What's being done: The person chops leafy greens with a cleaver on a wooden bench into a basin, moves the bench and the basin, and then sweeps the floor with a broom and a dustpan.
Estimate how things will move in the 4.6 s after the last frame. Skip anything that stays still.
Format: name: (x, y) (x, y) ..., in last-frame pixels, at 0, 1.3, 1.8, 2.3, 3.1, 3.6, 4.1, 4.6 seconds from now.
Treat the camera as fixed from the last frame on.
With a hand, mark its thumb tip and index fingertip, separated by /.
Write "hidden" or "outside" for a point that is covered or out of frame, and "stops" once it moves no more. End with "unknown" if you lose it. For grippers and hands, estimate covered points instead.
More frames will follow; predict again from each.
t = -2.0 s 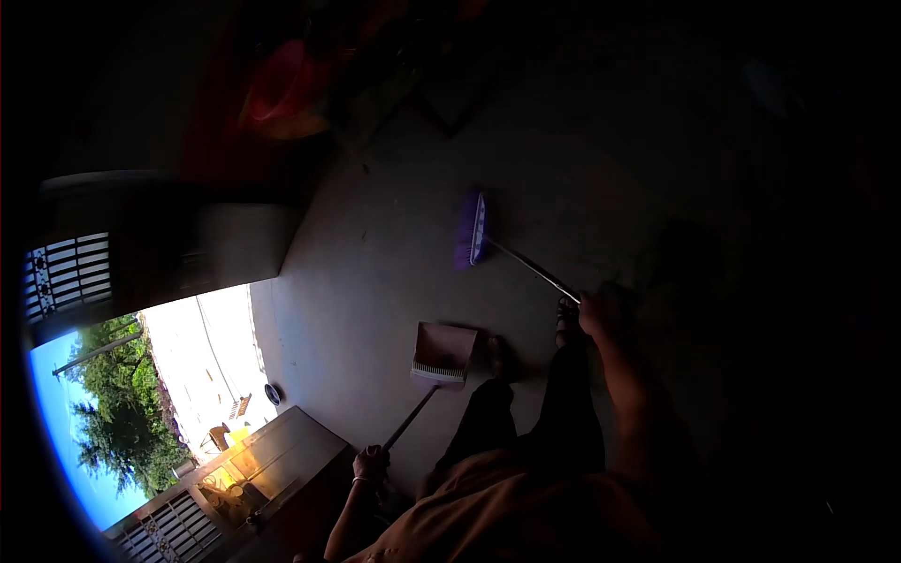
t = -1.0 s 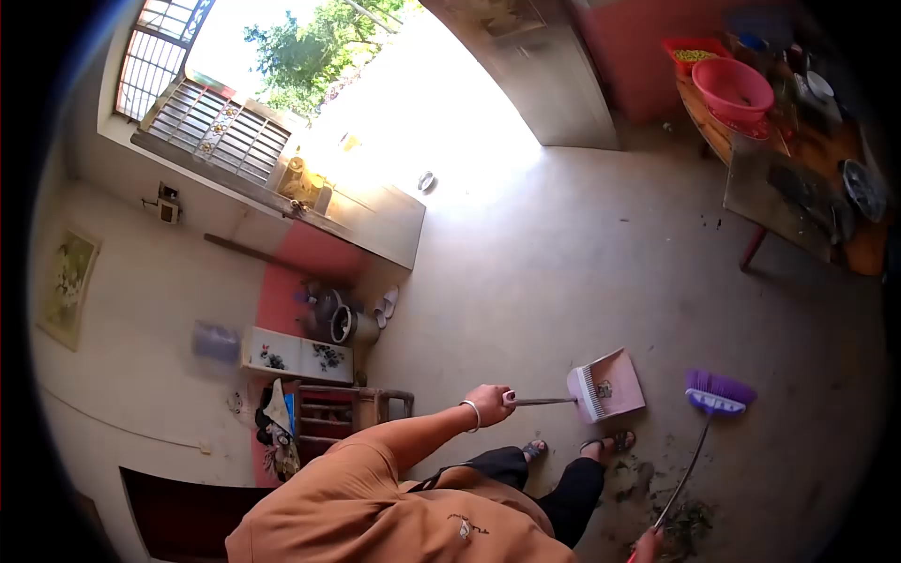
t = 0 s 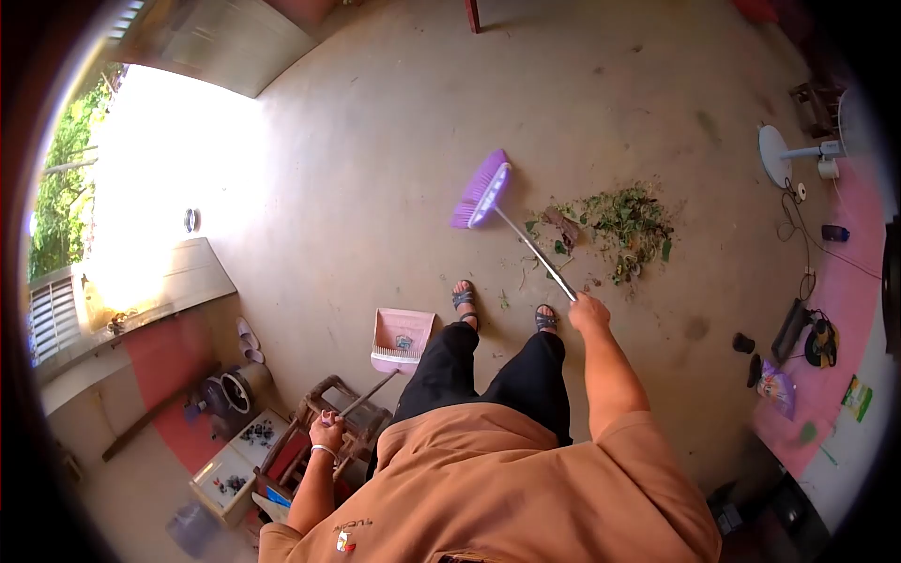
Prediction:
purple broom: (483, 191) (539, 300) (438, 432) (588, 324) (616, 342) (447, 356) (426, 308) (589, 284)
pink long-handled dustpan: (401, 341) (489, 449) (493, 474) (512, 473) (539, 455) (508, 434) (467, 425) (482, 378)
left hand: (339, 418)/(339, 420) (472, 530)/(470, 528) (484, 547)/(482, 544) (504, 547)/(502, 546) (516, 550)/(511, 548) (489, 515)/(490, 516) (463, 512)/(460, 511) (435, 477)/(433, 476)
right hand: (574, 303)/(580, 302) (652, 374)/(652, 360) (551, 435)/(549, 425) (691, 366)/(693, 360) (720, 351)/(721, 345) (586, 383)/(580, 367) (558, 330)/(552, 316) (705, 377)/(702, 364)

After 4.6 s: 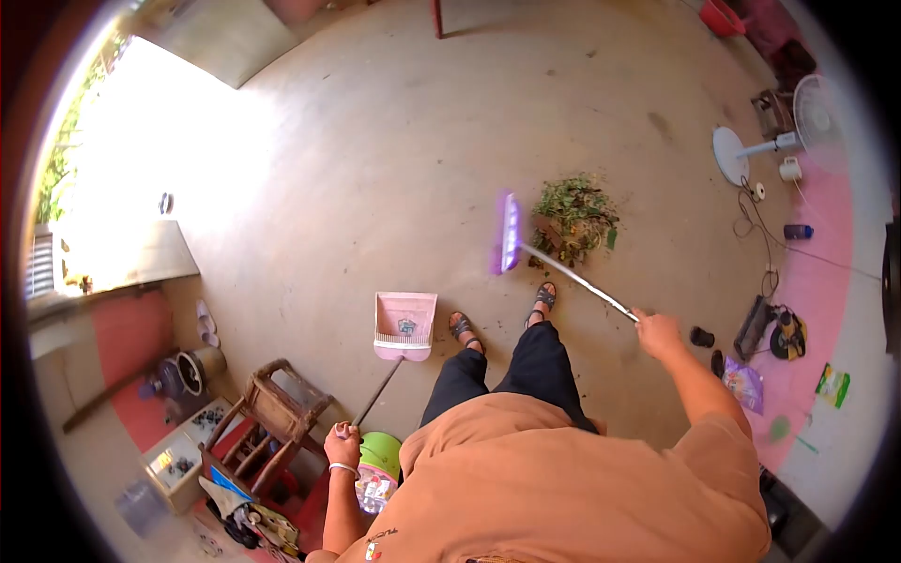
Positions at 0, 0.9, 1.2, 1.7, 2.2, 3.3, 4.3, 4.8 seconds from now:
purple broom: (508, 234) (630, 234) (665, 318) (644, 269) (589, 390) (626, 210) (551, 133) (593, 61)
pink long-handled dustpan: (404, 325) (560, 262) (593, 248) (559, 227) (508, 227) (500, 185) (472, 262) (489, 217)
pile of leafy green scraps: (573, 218) (597, 204) (586, 207) stops
left hand: (353, 426)/(352, 427) (472, 303)/(458, 308) (507, 258)/(493, 265) (466, 196)/(452, 201) (425, 181)/(412, 174) (390, 198)/(376, 206) (391, 318)/(376, 329) (396, 291)/(387, 282)
right hand: (641, 326)/(637, 314) (699, 389)/(699, 387) (648, 424)/(647, 429) (597, 345)/(598, 351) (535, 392)/(535, 396) (593, 295)/(594, 299) (607, 206)/(606, 212) (628, 151)/(621, 152)

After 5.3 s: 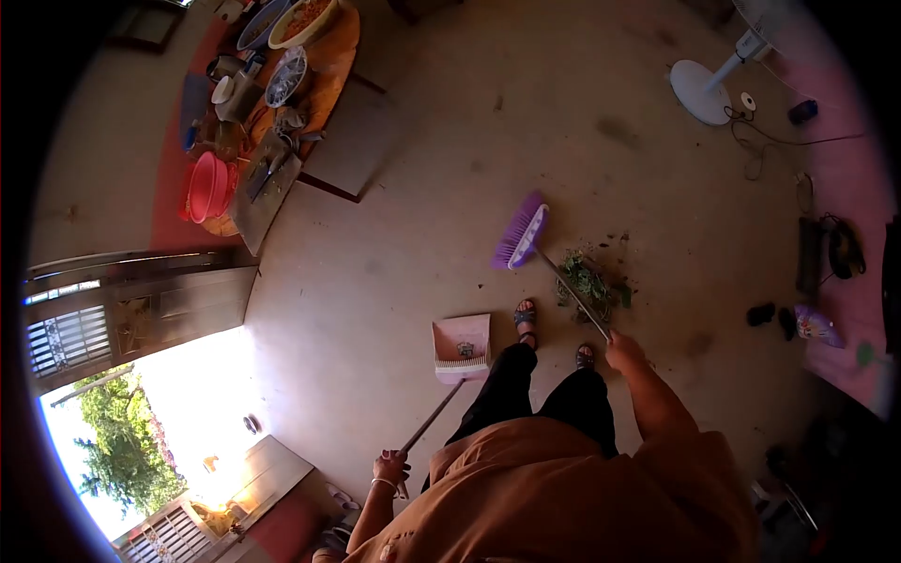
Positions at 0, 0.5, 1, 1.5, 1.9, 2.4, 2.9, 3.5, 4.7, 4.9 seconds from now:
purple broom: (524, 234) (600, 182) (644, 266) (725, 243) (702, 289) (601, 306) (556, 330) (619, 361) (560, 378) (548, 392)
pink long-handled dustpan: (462, 348) (472, 334) (511, 339) (548, 352) (575, 341) (564, 346) (543, 362) (532, 380) (536, 402) (530, 407)
pile of leafy green scraps: (590, 283) (590, 283) (602, 294) (611, 298) (611, 298) (585, 315) (547, 345) (557, 371) (544, 392) (535, 398)
left hand: (402, 451)/(406, 454) (392, 417)/(391, 423) (417, 410)/(411, 414) (471, 425)/(459, 425) (514, 385)/(505, 385) (521, 381)/(509, 382) (498, 404)/(486, 403) (499, 423)/(488, 420) (514, 436)/(502, 434) (494, 448)/(486, 447)
right hand: (610, 341)/(612, 333) (641, 317)/(641, 303) (647, 387)/(646, 377) (728, 363)/(730, 366) (698, 375)/(699, 383) (613, 429)/(616, 428) (633, 474)/(638, 466) (595, 473)/(598, 471) (606, 483)/(609, 459) (644, 493)/(646, 468)

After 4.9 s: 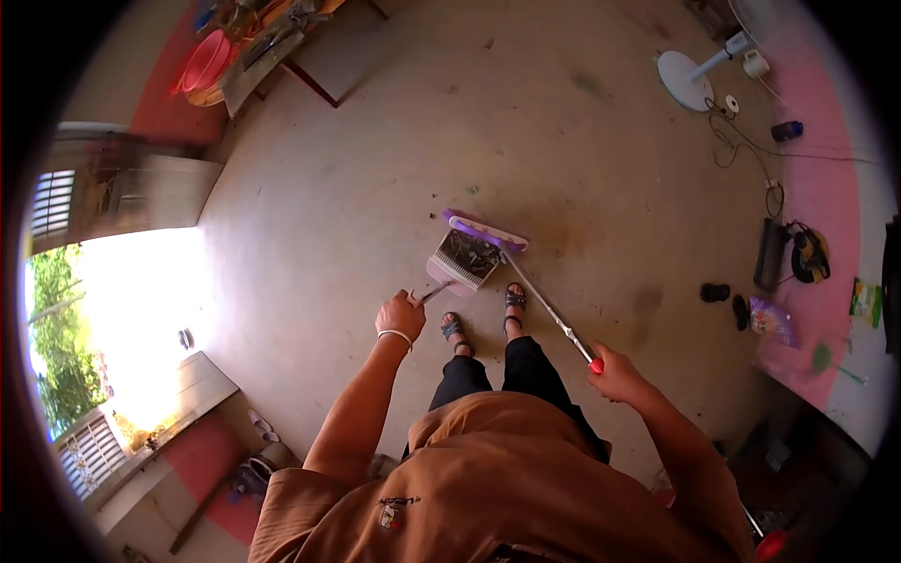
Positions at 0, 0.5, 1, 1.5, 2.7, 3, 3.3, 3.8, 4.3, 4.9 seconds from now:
purple broom: (486, 232) (487, 200) (403, 184) (444, 263) (438, 295) (446, 231) (451, 303) (511, 291) (412, 380) (412, 333)
pink long-handled dustpan: (465, 259) (452, 263) (432, 291) (425, 309) (415, 335) (417, 343) (418, 348) (417, 360) (397, 392) (404, 397)
pile of leafy green scraps: (472, 252) (462, 250) (442, 273) (433, 292) (426, 319) (423, 325) (425, 333) (426, 345) (408, 373) (413, 375)
left hand: (419, 301)/(410, 303) (456, 314)/(449, 310) (456, 341)/(448, 344) (455, 343)/(448, 347) (426, 391)/(421, 390) (447, 389)/(443, 387) (435, 391)/(432, 390) (426, 401)/(423, 398) (415, 421)/(413, 419) (445, 422)/(438, 421)
right hand: (593, 378)/(594, 352) (576, 297)/(573, 280) (544, 235)/(537, 219) (587, 316)/(581, 295) (592, 394)/(591, 363) (557, 312)/(552, 298) (597, 352)/(584, 327) (575, 383)/(576, 375) (530, 459)/(530, 440) (527, 374)/(525, 364)

